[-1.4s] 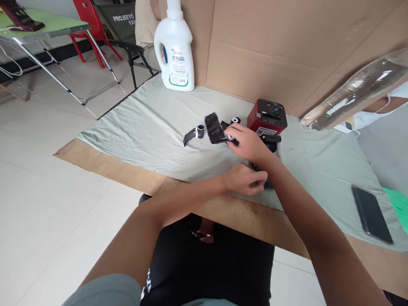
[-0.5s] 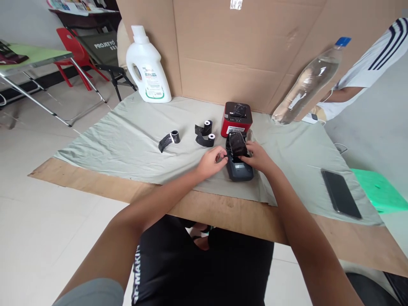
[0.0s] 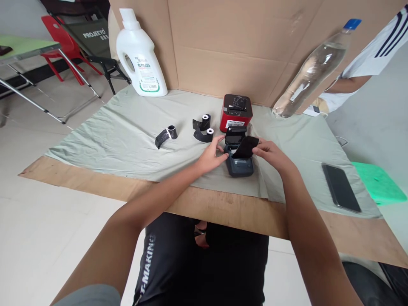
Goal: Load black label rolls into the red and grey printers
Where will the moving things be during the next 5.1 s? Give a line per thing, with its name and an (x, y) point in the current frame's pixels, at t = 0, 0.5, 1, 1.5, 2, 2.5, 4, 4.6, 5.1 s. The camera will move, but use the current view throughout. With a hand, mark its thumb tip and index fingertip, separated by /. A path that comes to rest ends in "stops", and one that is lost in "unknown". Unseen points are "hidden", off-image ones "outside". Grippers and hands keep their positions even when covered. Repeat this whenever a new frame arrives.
grey portable label printer: (239, 162) (241, 163) (240, 162) (241, 155) (268, 128) (273, 132) stops
red printer with black lid: (236, 112) (236, 112) (236, 112) (236, 112) (236, 112) (237, 115) (244, 152) stops
left hand: (228, 155)/(225, 137) (232, 152)/(236, 145) (232, 151)/(236, 146) (227, 151)/(230, 139) (229, 161)/(233, 150) (226, 119)/(225, 102) (214, 165)/(225, 145) (216, 171)/(230, 156) (217, 170)/(230, 155)
right hand: (250, 149)/(250, 158) (253, 143)/(258, 151) (244, 153)/(240, 145) (235, 164)/(260, 140) (257, 134)/(283, 123) (234, 127)/(245, 110) (251, 167)/(265, 145) (256, 137)/(248, 140) (243, 146)/(238, 145)

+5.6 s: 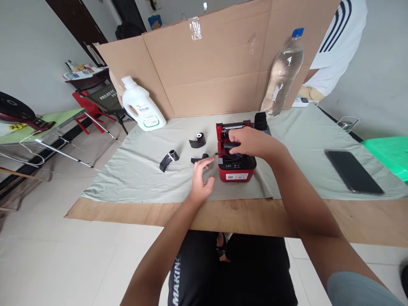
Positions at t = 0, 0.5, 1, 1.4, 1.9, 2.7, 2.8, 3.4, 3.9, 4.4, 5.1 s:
black label roll: (231, 147) (202, 157) (199, 156) (199, 156) (200, 156) (180, 161) stops
black label roll: (203, 158) (203, 158) (203, 158) (203, 158) (203, 158) (203, 158) (203, 158) (195, 163) (204, 139) (239, 129) (239, 150)
left hand: (210, 175)/(213, 161) (188, 168)/(195, 157) (198, 163)/(192, 155) (197, 163)/(194, 154) (206, 165)/(194, 163) unknown
right hand: (235, 149)/(235, 147) (207, 161)/(199, 157) (203, 160)/(198, 155) (204, 160)/(197, 155) (201, 158)/(196, 146) (182, 165)/(180, 159) (182, 160)/(181, 155) (199, 160)/(197, 148) (206, 146)/(202, 136) (240, 134)/(236, 133) (245, 147)/(240, 148)

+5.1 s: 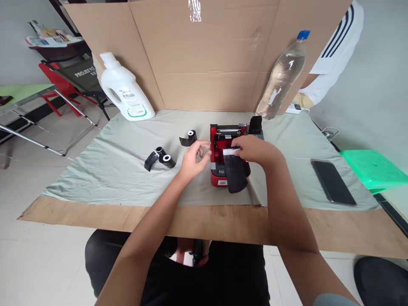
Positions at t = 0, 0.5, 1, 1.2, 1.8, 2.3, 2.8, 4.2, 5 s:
grey portable label printer: (257, 133) (257, 133) (257, 133) (257, 133) (257, 133) (257, 133) (257, 133) (257, 133) (231, 161)
red printer with black lid: (223, 160) (227, 159) (229, 157) (228, 156) (229, 161) (229, 160) (228, 162) (219, 126) (219, 126)
left hand: (210, 152)/(210, 145) (227, 179)/(223, 163) (225, 171)/(226, 173) (225, 172)/(227, 172) (214, 158)/(213, 140) (213, 159)/(214, 145) (213, 160)/(210, 143) (208, 130)/(205, 123) (217, 168)/(215, 152)
right hand: (238, 152)/(232, 152) (230, 157)/(227, 155) (246, 123)/(242, 128) (239, 124)/(235, 130) (236, 154)/(233, 132) (237, 155)/(232, 135) (236, 156)/(232, 135) (227, 134)/(235, 118) (225, 170)/(244, 156)

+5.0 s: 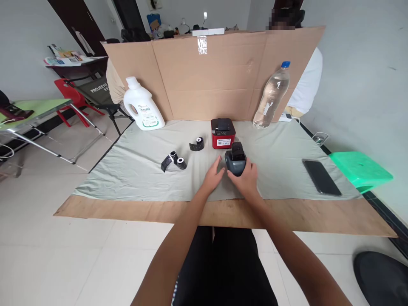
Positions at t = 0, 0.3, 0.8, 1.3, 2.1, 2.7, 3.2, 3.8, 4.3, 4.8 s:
left hand: (224, 168)/(221, 155) (220, 171)/(225, 162) (218, 174)/(226, 165) (218, 174)/(226, 166) (217, 173)/(226, 165) (217, 174)/(226, 166) (217, 173)/(226, 166) (219, 167)/(223, 167) stops
right hand: (230, 170)/(246, 157) (225, 177)/(243, 163) (224, 178)/(244, 164) (224, 178)/(244, 164) (224, 177)/(244, 164) (223, 177)/(243, 162) (224, 177)/(243, 162) (229, 182)/(242, 163) (234, 174)/(240, 165) (230, 175)/(240, 165)

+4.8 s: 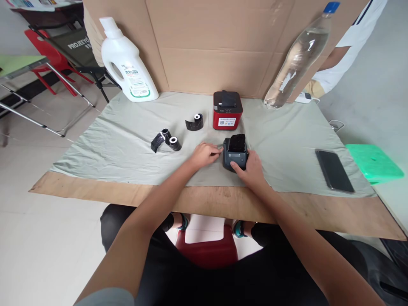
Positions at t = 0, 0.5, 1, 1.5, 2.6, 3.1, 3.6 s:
black label roll: hidden (236, 159) (236, 159) (233, 143) (201, 123) (206, 120) (192, 134)
left hand: (218, 152)/(222, 154) (219, 156)/(232, 159) (218, 156)/(233, 153) (215, 148)/(226, 144) (201, 128)/(201, 122) (208, 132)/(202, 127) (192, 129)/(186, 136)
right hand: (230, 161)/(242, 150) (249, 151)/(242, 143) (245, 141)/(236, 139) (238, 146)/(237, 142) (203, 127)/(206, 123) (209, 121)/(207, 118) (196, 139)/(192, 134)

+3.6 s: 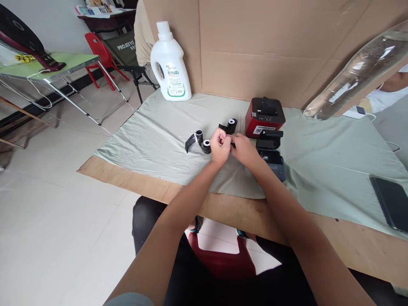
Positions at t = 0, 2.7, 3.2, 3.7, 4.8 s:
grey portable label printer: (272, 159) (272, 159) (272, 159) (272, 159) (272, 169)
black label roll: (231, 126) (233, 125) (289, 140) (272, 146) (268, 158)
left hand: (231, 135)/(223, 141) (232, 127)/(236, 120) (274, 131)/(258, 140) (267, 150)/(262, 153) (273, 178)/(270, 173)

